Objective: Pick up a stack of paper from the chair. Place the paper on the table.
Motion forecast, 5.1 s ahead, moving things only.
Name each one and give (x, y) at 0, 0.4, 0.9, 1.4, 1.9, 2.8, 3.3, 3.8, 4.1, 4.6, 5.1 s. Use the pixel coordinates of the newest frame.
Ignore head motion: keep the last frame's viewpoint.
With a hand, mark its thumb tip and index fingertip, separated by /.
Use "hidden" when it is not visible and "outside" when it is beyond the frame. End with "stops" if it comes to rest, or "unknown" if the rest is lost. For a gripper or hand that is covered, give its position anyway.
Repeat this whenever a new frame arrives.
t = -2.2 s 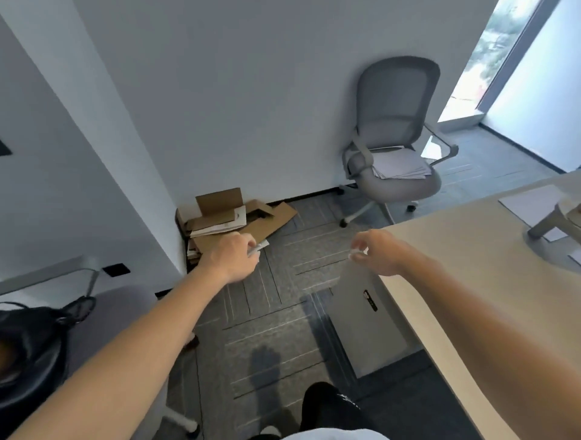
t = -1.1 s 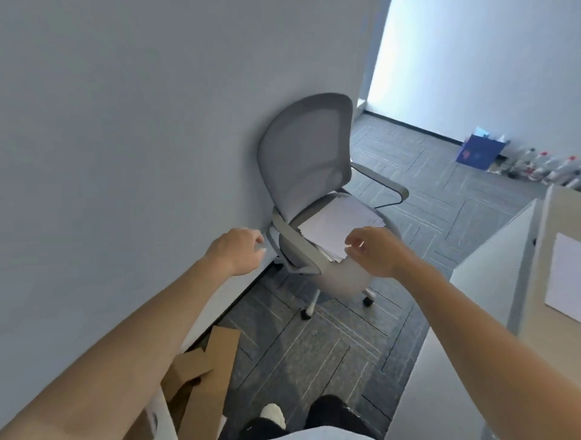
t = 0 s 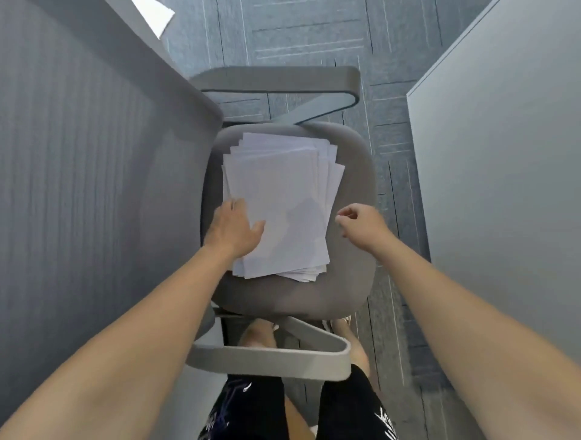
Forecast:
left hand: (262, 219)/(241, 202) (270, 215)/(237, 196) (270, 214)/(238, 196) (270, 213)/(237, 196) (272, 213)/(237, 196) outside/(348, 56) unknown
right hand: (337, 217)/(335, 218) (321, 215)/(317, 212) (302, 219)/(309, 212) (306, 218)/(320, 207) (300, 212)/(303, 210) unknown

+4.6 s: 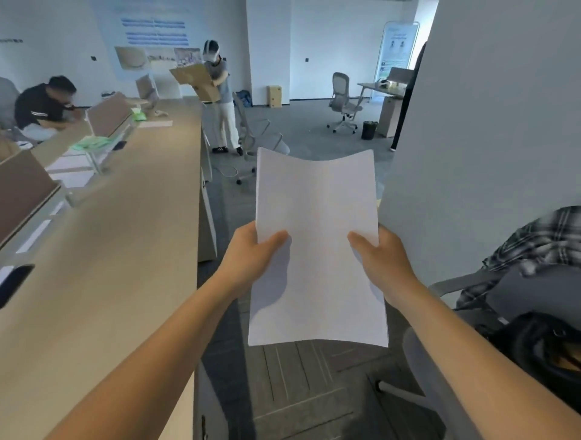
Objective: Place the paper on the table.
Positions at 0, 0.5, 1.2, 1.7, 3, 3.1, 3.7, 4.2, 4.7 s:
thin stack of white paper: (318, 249) (315, 152) (261, 111) (248, 94) (178, 93) (171, 93) (157, 103) (157, 104) (151, 112)
left hand: (285, 228)/(287, 227) (296, 143)/(299, 148) (247, 108)/(248, 109) (237, 92)/(239, 92) (171, 96)/(171, 99) (166, 101)/(167, 102) (157, 111)/(156, 109) (157, 111)/(155, 111) (142, 113)/(143, 114)
right hand: (351, 234)/(346, 229) (335, 143)/(331, 142) (270, 104)/(273, 115) (257, 91)/(262, 95) (179, 89)/(178, 91) (172, 92)/(171, 92) (158, 107)/(157, 106) (158, 108)/(156, 106) (148, 110)/(148, 116)

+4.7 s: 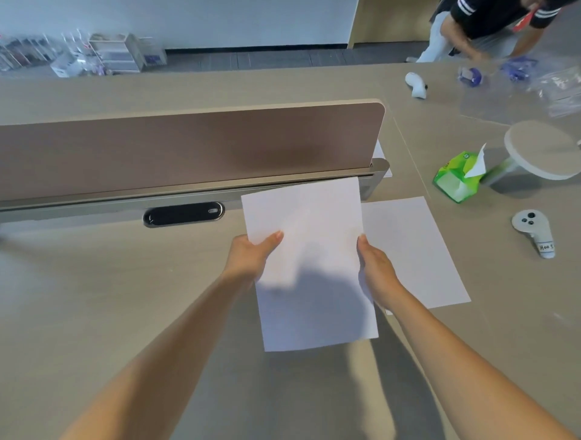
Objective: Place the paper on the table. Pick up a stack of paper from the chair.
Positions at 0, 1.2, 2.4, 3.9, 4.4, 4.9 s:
thin stack of white paper: (310, 265) (316, 262) (313, 277) hidden hidden hidden
left hand: (281, 233)/(281, 237) (281, 248)/(283, 249) (259, 299)/(263, 299) unknown
right hand: (359, 234)/(342, 239) (340, 246)/(353, 250) (315, 274)/(316, 280) outside unknown

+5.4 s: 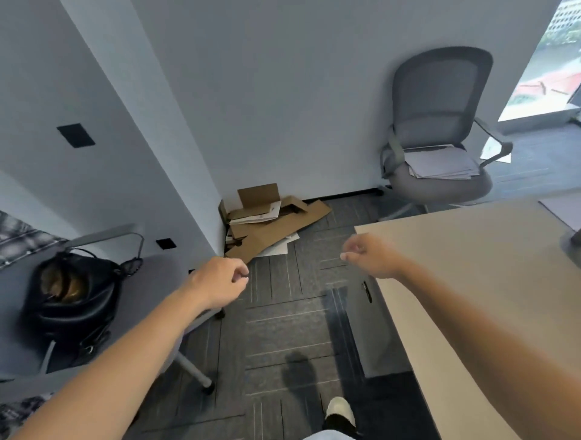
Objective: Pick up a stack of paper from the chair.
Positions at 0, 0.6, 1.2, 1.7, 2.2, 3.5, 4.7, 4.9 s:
left hand: (246, 275)/(248, 271) (260, 150)/(262, 151) (327, 94)/(328, 98) (381, 82)/(384, 85) (422, 99)/(424, 103) (426, 156)/(426, 154) stops
right hand: (341, 253)/(342, 250) (324, 133)/(328, 135) (371, 102)/(373, 106) (419, 93)/(422, 97) (449, 115)/(453, 119) (440, 166)/(440, 169) stops

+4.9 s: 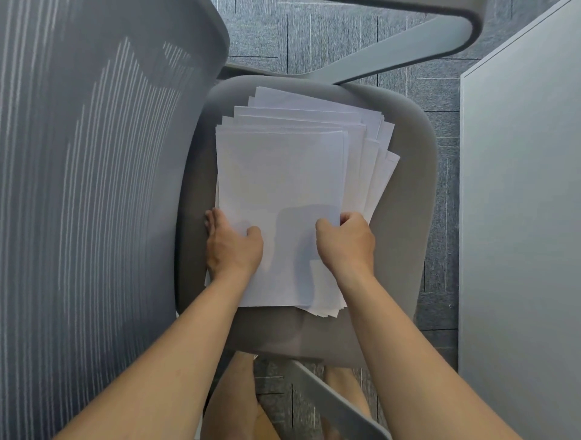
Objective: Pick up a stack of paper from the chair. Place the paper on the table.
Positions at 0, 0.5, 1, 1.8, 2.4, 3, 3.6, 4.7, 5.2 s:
thin stack of white paper: (281, 218) (279, 221) (374, 240) hidden hidden hidden hidden hidden hidden
left hand: (247, 226)/(210, 206) (245, 224)/(210, 206) (304, 180)/(289, 194) unknown
right hand: (325, 221)/(328, 221) (318, 209)/(320, 215) (456, 249)/(447, 249) unknown

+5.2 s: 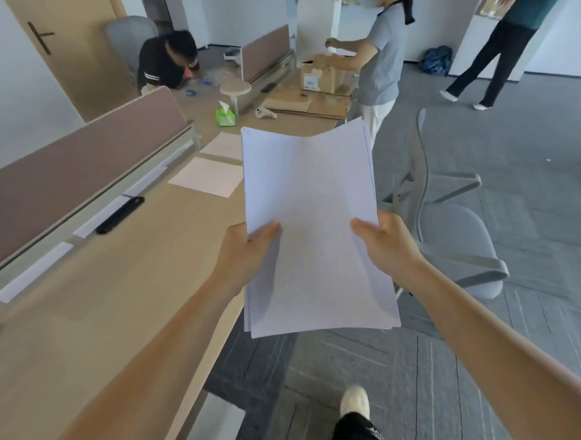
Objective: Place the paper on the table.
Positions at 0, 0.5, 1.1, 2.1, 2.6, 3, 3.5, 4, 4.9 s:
thin stack of white paper: (315, 231) (232, 161) (183, 174) (175, 167) (176, 193) (164, 213) (159, 217) (160, 219) (159, 208)
left hand: (276, 222)/(279, 228) (215, 170)/(209, 175) (174, 182)/(165, 180) (141, 164)/(140, 165) (154, 202)/(157, 208) (146, 224)/(147, 223) (140, 233)/(133, 230) (141, 236)/(137, 233) (152, 236)/(153, 234)
right hand: (356, 221)/(364, 237) (250, 151)/(250, 155) (197, 165)/(190, 165) (176, 141)/(175, 146) (173, 171)/(185, 168) (168, 198)/(173, 199) (173, 205)/(177, 200) (174, 205)/(178, 201) (174, 190)/(178, 196)

